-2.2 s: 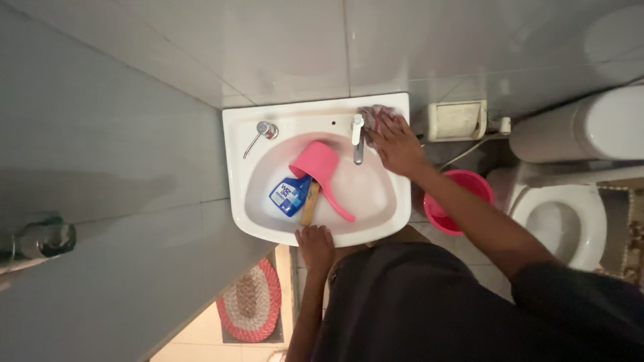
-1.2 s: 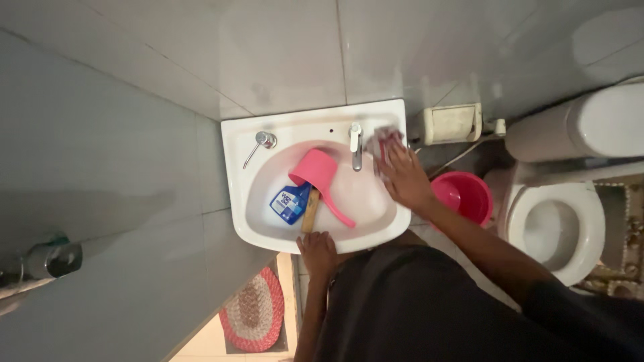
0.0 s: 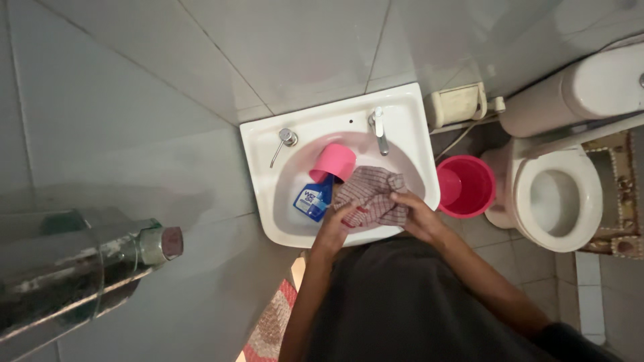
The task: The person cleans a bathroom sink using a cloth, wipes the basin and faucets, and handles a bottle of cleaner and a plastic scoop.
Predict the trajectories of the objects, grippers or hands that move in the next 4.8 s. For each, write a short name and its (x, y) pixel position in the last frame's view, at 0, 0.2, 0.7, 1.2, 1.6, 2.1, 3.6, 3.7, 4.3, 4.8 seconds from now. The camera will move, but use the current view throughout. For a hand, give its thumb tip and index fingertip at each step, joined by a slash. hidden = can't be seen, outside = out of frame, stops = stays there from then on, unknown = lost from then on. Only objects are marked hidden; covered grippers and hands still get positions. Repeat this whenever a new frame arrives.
pink-grey checked cloth with red stripes: (370, 196) (369, 201) (382, 193) (380, 188) (384, 194) (378, 180) (387, 185) (384, 174) (391, 101) (395, 145)
left hand: (353, 202)/(356, 191) (343, 200)/(350, 195) (380, 214)/(368, 186) (344, 189)/(347, 182) (368, 198)/(366, 196) (327, 196)/(325, 186) (336, 203)/(336, 203) (332, 193)/(333, 190) (331, 122)/(327, 113) (344, 182)/(339, 172)
right hand: (394, 194)/(381, 193) (386, 201)/(380, 191) (384, 199)/(381, 191) (401, 186)/(395, 181) (402, 184)/(395, 182) (437, 164)/(428, 164) (444, 169)/(439, 158) (447, 164)/(441, 152) (474, 103)/(474, 91) (453, 169)/(449, 163)

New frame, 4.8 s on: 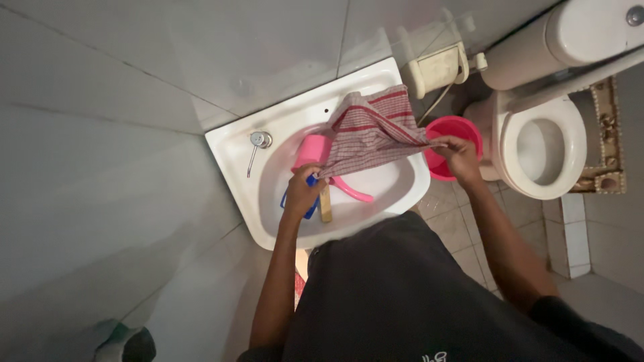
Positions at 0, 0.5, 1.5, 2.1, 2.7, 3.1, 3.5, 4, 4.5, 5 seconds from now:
pink-grey checked cloth with red stripes: (374, 133) (374, 111) (378, 123) (333, 162) (359, 165) (308, 194) (244, 192) (246, 150) (254, 189) (287, 235)
left hand: (325, 182)/(319, 171) (315, 124)/(311, 125) (322, 143)/(318, 133) (328, 168)/(322, 151) (339, 187)/(330, 169) (307, 201)/(313, 191) (268, 214)/(248, 197) (259, 162)/(235, 147) (272, 211)/(248, 192) (299, 244)/(284, 225)
right hand: (437, 148)/(433, 142) (441, 92)/(437, 89) (434, 109)/(441, 105) (368, 155)/(361, 138) (355, 174)/(349, 175) (331, 231)/(316, 197) (362, 212)/(356, 190) (371, 201)/(368, 182) (392, 201)/(391, 185) (382, 218)/(378, 205)

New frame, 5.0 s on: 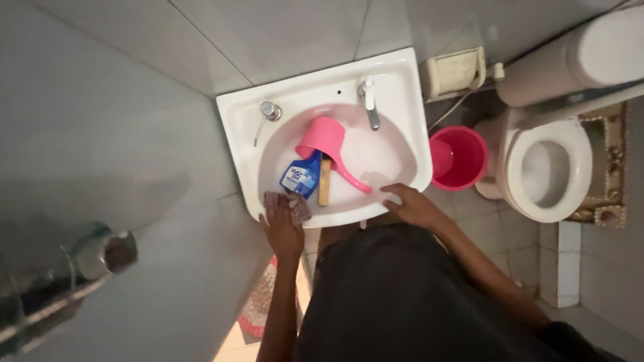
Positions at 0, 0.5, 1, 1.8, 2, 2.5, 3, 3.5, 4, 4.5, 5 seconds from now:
pink-grey checked cloth with red stripes: (287, 207) (363, 222) (416, 209) (353, 229) (415, 197) (367, 217) (414, 190) (338, 228) (374, 217) (333, 227) (337, 222)
left hand: (297, 218)/(285, 197) (338, 221)/(344, 221) (357, 232)/(348, 221) (298, 246)/(289, 220) (294, 252)/(291, 222) (295, 252)/(291, 223) (294, 257)/(290, 223) (298, 256)/(293, 221) (297, 259)/(292, 223) (322, 253)/(322, 241) (330, 216)/(343, 207)
right hand: (383, 203)/(381, 190) (397, 209)/(376, 207) (425, 197)/(405, 195) (389, 203)/(353, 195) (441, 180)/(410, 164) (398, 198)/(371, 189) (429, 181)/(408, 167) (371, 198)/(346, 194) (376, 194)/(355, 193) (354, 197)/(339, 214) (353, 206)/(339, 218)

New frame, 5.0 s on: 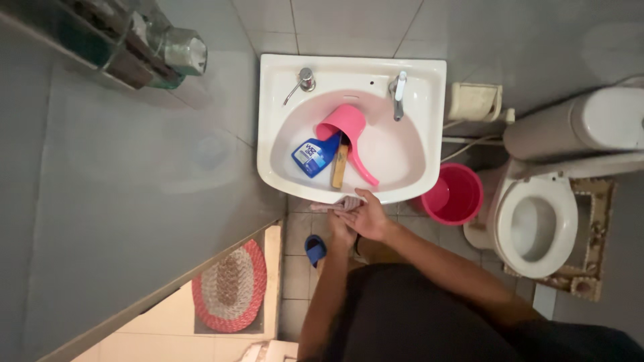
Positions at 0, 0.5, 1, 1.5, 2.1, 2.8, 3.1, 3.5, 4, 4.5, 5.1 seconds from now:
pink-grey checked cloth with red stripes: (337, 206) (278, 186) (327, 202) (297, 194) (269, 185) (275, 170) (318, 187) (315, 184) (374, 192) (301, 175) (333, 188)
left hand: (330, 202)/(345, 197) (282, 171)/(289, 171) (326, 166)/(317, 168) (320, 167)/(306, 166) (259, 171)/(252, 175) (294, 174)/(276, 161) (336, 193)/(320, 182) (334, 190)/(329, 180) (396, 195)/(387, 179) (316, 183)/(316, 167) (353, 199)/(341, 181)
right hand: (358, 189)/(341, 201) (423, 189)/(435, 157) (418, 189)/(430, 156) (422, 191)/(433, 160) (419, 190)/(431, 155) (425, 191)/(435, 156) (422, 189)/(434, 155) (423, 191)/(434, 158) (422, 190)/(434, 155) (425, 187)/(437, 153) (407, 206)/(407, 177)

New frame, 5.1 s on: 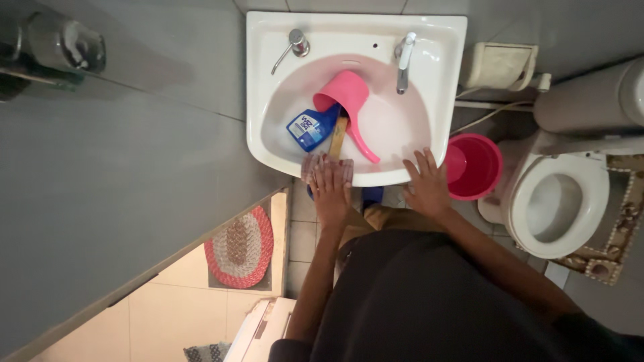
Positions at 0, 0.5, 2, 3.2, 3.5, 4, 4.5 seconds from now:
pink-grey checked cloth with red stripes: (327, 170) (266, 144) (300, 165) (318, 172) (358, 175) (366, 172) (428, 147)
left hand: (348, 182)/(335, 162) (285, 155)/(271, 139) (321, 168)/(308, 154) (338, 171)/(326, 159) (380, 183)/(367, 163) (318, 176)/(296, 155) (320, 177)/(297, 157)
right hand: (405, 190)/(408, 159) (406, 187)/(407, 160) (408, 187)/(407, 161) (408, 189)/(405, 162) (404, 193)/(406, 161) (330, 186)/(332, 163) (394, 164)/(395, 162)

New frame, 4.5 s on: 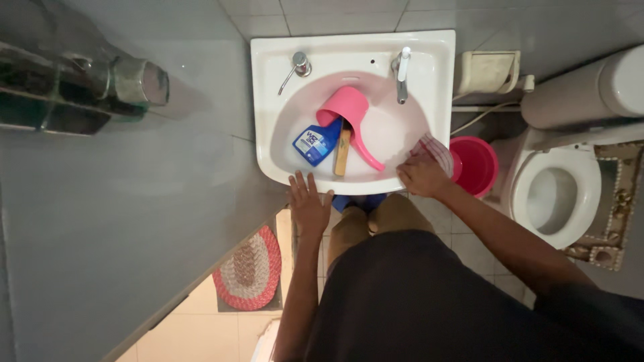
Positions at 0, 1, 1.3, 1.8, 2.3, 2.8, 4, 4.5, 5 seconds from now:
pink-grey checked cloth with red stripes: (433, 156) (408, 170) (430, 132) (429, 134) (423, 75) (419, 74) (441, 54) (439, 157) (439, 86)
left hand: (331, 191)/(309, 173) (328, 193)/(305, 174) (330, 192)/(308, 173) (345, 196)/(319, 170) (349, 193)/(322, 169) stops
right hand: (402, 174)/(402, 172) (394, 181)/(396, 162) (416, 134)/(419, 107) (418, 142)/(427, 114) (406, 93)/(429, 57) (402, 96)/(415, 60) (430, 58)/(458, 41) (428, 154)/(446, 142) (428, 90)/(438, 82)

